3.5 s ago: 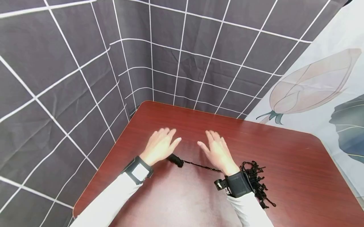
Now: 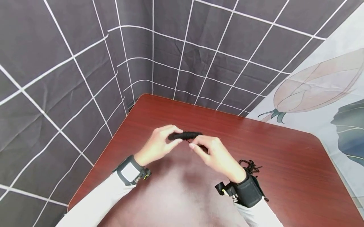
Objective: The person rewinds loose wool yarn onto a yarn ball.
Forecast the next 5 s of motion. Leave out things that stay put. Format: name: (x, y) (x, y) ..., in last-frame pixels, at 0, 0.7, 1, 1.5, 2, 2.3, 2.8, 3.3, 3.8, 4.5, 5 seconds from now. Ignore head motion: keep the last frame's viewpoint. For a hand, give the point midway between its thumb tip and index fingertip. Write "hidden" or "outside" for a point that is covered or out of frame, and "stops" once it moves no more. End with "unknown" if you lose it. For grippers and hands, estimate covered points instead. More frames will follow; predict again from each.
black wound yarn ball: (184, 136) (190, 136) (201, 156) (191, 134) (199, 141) (190, 131) (201, 146) (190, 136) (196, 135) (196, 154) (190, 136)
tangle of loose black yarn: (250, 169) (248, 171) (248, 170) (247, 168) (242, 163) (242, 165) (227, 174) (228, 178) (227, 175) (225, 175) (221, 179)
left hand: (185, 139) (190, 141) (196, 155) (190, 139) (194, 145) (189, 136) (195, 147) (190, 139) (191, 139) (193, 152) (189, 139)
right hand: (193, 149) (195, 155) (203, 142) (196, 154) (200, 144) (198, 154) (203, 141) (200, 146) (198, 146) (200, 140) (195, 152)

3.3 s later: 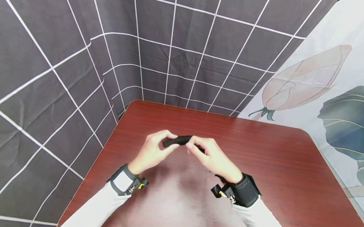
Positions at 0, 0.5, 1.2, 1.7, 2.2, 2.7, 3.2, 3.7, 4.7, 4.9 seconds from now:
black wound yarn ball: (179, 141) (184, 140) (185, 159) (179, 142) (184, 143) (183, 152) (179, 137) (188, 159) (180, 137) (175, 137)
tangle of loose black yarn: (221, 180) (220, 177) (217, 177) (212, 182) (212, 177) (217, 175) (203, 183) (213, 175) (205, 182) (204, 182)
left hand: (181, 144) (180, 144) (182, 158) (179, 144) (181, 146) (181, 153) (178, 140) (185, 158) (179, 141) (177, 141)
right hand: (190, 150) (188, 151) (189, 145) (185, 157) (185, 152) (192, 143) (184, 157) (190, 146) (182, 152) (185, 151)

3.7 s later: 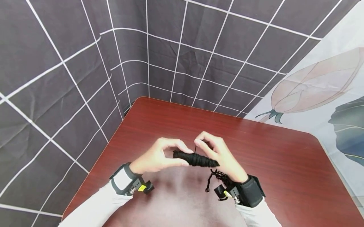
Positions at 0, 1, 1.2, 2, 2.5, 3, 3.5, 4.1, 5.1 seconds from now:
black wound yarn ball: (195, 160) (188, 137) (182, 136) (183, 142) (184, 131) (197, 162) (187, 150) (186, 131) (191, 153)
tangle of loose black yarn: (220, 178) (211, 184) (211, 184) (224, 184) (215, 184) (219, 182) (220, 183) (218, 186) (218, 182)
left hand: (192, 159) (186, 141) (184, 141) (183, 145) (182, 136) (192, 161) (191, 148) (184, 137) (187, 154)
right hand: (197, 147) (189, 152) (192, 151) (197, 149) (190, 157) (197, 145) (194, 148) (189, 152) (197, 141)

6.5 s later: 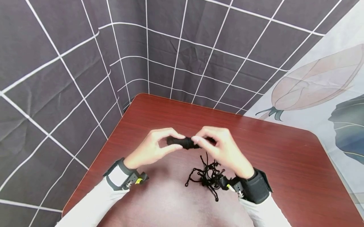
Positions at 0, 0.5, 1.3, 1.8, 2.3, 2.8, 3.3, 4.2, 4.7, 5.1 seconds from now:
black wound yarn ball: (185, 143) (187, 142) (187, 145) (184, 145) (179, 132) (183, 131) (188, 145) (178, 128) (186, 151) (181, 135)
left hand: (185, 144) (187, 142) (191, 148) (191, 146) (185, 136) (186, 135) (189, 146) (182, 132) (187, 152) (185, 138)
right hand: (196, 143) (192, 143) (195, 148) (197, 145) (191, 152) (193, 148) (195, 143) (189, 151) (197, 138) (193, 146)

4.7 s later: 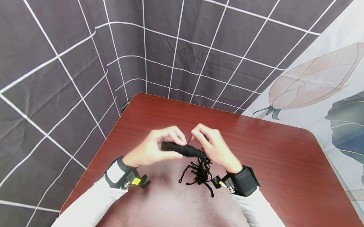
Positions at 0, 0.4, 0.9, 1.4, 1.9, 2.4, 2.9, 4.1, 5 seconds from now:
black wound yarn ball: (183, 149) (178, 134) (174, 124) (182, 135) (182, 150) (177, 133) (174, 124) (181, 144) (172, 126)
left hand: (184, 150) (182, 137) (178, 128) (183, 138) (185, 149) (183, 136) (177, 128) (182, 145) (177, 128)
right hand: (194, 137) (190, 145) (187, 152) (189, 144) (194, 138) (192, 148) (189, 149) (194, 140) (190, 147)

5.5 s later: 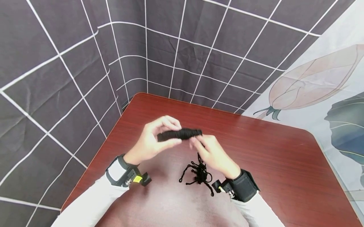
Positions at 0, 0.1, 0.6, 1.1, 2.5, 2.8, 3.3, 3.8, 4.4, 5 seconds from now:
black wound yarn ball: (180, 134) (176, 127) (180, 144) (182, 146) (187, 143) (182, 127) (189, 149) (179, 129) (179, 126) (181, 127)
left hand: (181, 138) (178, 131) (181, 144) (184, 145) (186, 143) (179, 130) (185, 147) (181, 132) (179, 130) (178, 130)
right hand: (193, 144) (189, 150) (198, 135) (196, 135) (195, 135) (189, 144) (197, 132) (191, 146) (186, 151) (185, 148)

